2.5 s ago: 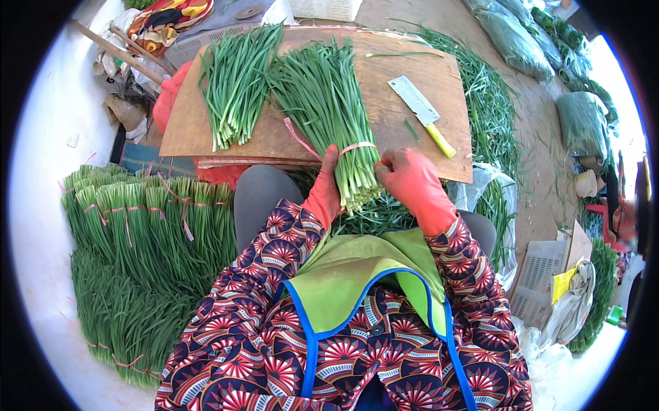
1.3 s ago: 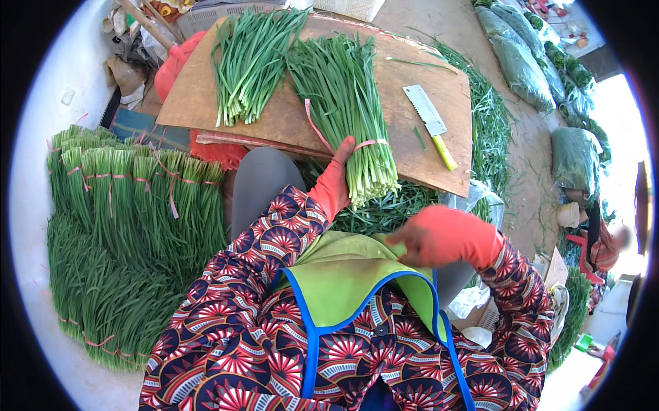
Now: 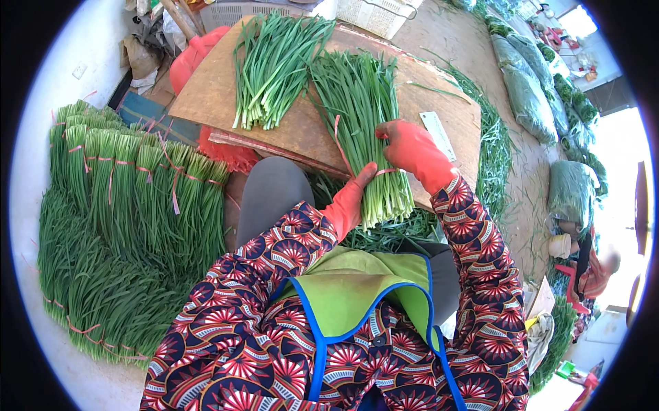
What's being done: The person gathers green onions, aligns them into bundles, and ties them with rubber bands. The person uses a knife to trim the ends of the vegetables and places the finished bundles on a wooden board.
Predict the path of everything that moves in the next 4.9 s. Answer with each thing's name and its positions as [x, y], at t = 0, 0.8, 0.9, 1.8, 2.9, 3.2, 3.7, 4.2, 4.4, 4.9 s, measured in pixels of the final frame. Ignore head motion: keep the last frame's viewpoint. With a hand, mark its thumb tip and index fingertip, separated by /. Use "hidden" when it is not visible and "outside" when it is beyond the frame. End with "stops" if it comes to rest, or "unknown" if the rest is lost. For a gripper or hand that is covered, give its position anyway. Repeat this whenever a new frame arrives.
green onion bundle tied with pink band: [367, 132] [369, 134] [370, 134] [368, 137] [412, 17] [405, 30] [394, 43] [413, 126] stops
left hand: [369, 164]/[392, 170] [377, 168]/[391, 169] [375, 167]/[392, 170] [367, 164]/[396, 175] [400, 105]/[387, 80] [394, 118]/[388, 78] [413, 123]/[404, 92] [378, 109]/[373, 70] [358, 146]/[345, 95] [366, 149]/[359, 100]
right hand: [389, 149]/[384, 132] [391, 143]/[401, 145] [392, 143]/[402, 145] [386, 149]/[422, 123] [411, 125]/[453, 62] [405, 122]/[408, 83] [393, 121]/[400, 105] [385, 164]/[378, 163] [368, 149]/[368, 135] [401, 119]/[402, 116]

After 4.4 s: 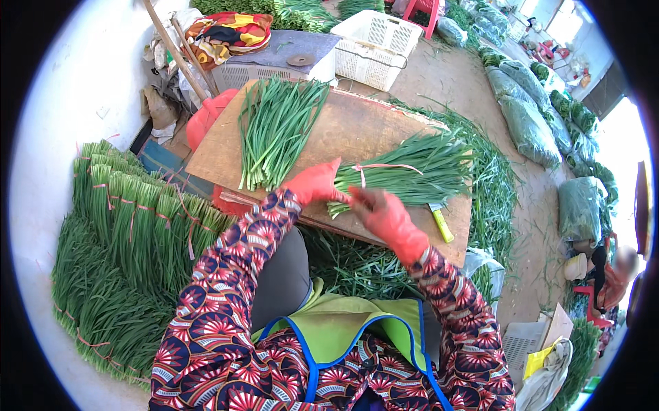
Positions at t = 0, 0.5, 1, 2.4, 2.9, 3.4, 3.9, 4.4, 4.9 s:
green onion bundle tied with pink band: [402, 177] [401, 178] [409, 180] [391, 181] [228, 201] [99, 249] [144, 240] hidden hidden
left hand: [350, 203]/[338, 155] [357, 205]/[350, 159] [367, 217]/[364, 164] [298, 204]/[301, 195] [201, 192]/[267, 160] [90, 255]/[92, 229] [163, 193]/[172, 189] [374, 338]/[401, 338] [472, 367]/[493, 370]
right hand: [355, 205]/[356, 192] [389, 174]/[391, 171] [385, 178]/[388, 180] [366, 199]/[350, 160] [287, 200]/[274, 161] [313, 226]/[301, 190] [329, 253]/[321, 222] [390, 285]/[394, 260] [448, 348]/[463, 339]

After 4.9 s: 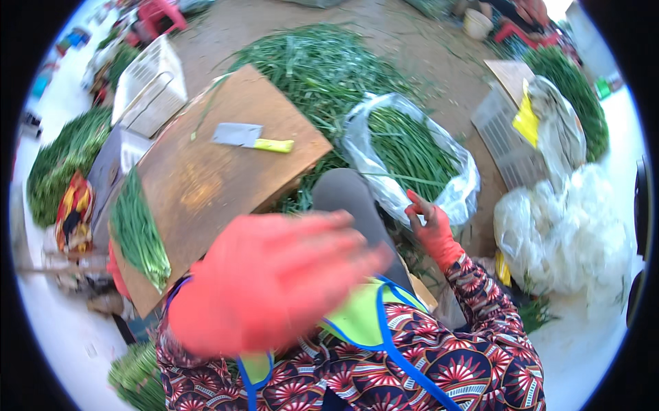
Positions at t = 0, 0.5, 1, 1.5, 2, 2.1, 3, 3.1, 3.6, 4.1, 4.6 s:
loose bunch of untrimmed green onions: [407, 149] [407, 149] [407, 149] [400, 145] [396, 144] [398, 145] [414, 134] [403, 137] [392, 67] [215, 142] [218, 166]
left hand: [340, 278]/[376, 255] [375, 189]/[379, 168] [379, 192]/[382, 169] [381, 192]/[385, 169] [382, 193]/[385, 170] [382, 192]/[386, 171] [416, 163]/[406, 132] [411, 157]/[407, 140] [403, 93]/[405, 72] [227, 177]/[246, 160] [182, 220]/[175, 209]
right hand: [410, 214]/[414, 193] [395, 169]/[425, 141] [398, 162]/[416, 137] [392, 169]/[402, 147] [381, 167]/[397, 131] [381, 166]/[397, 131] [430, 147]/[424, 141] [403, 160]/[418, 139] [406, 110]/[440, 70] [253, 174]/[238, 148] [286, 155]/[291, 157]

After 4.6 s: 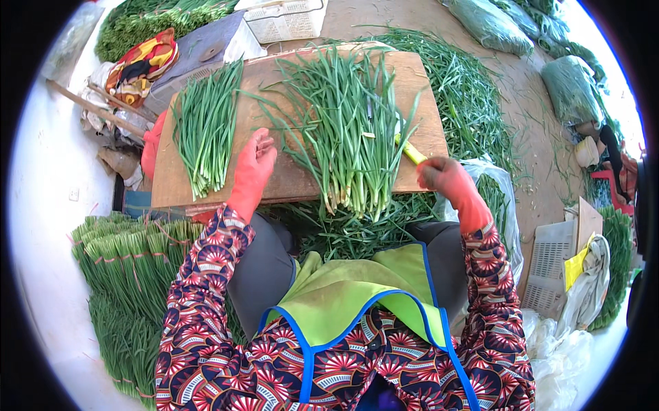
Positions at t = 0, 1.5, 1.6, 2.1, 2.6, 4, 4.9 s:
loose bunch of untrimmed green onions: [348, 128] [336, 125] [331, 126] [340, 129] [341, 127] [344, 131] [372, 5]
left hand: [277, 152]/[274, 135] [317, 134]/[311, 131] [324, 137]/[305, 132] [355, 165]/[302, 136] [358, 165]/[306, 134] [316, 129]/[308, 139] [372, 97]/[362, 38]
right hand: [418, 170]/[417, 171] [344, 166]/[331, 161] [336, 134]/[331, 127] [366, 57]/[369, 54] [322, 127]/[349, 126] [403, 141]/[423, 137] [354, 102]/[368, 57]

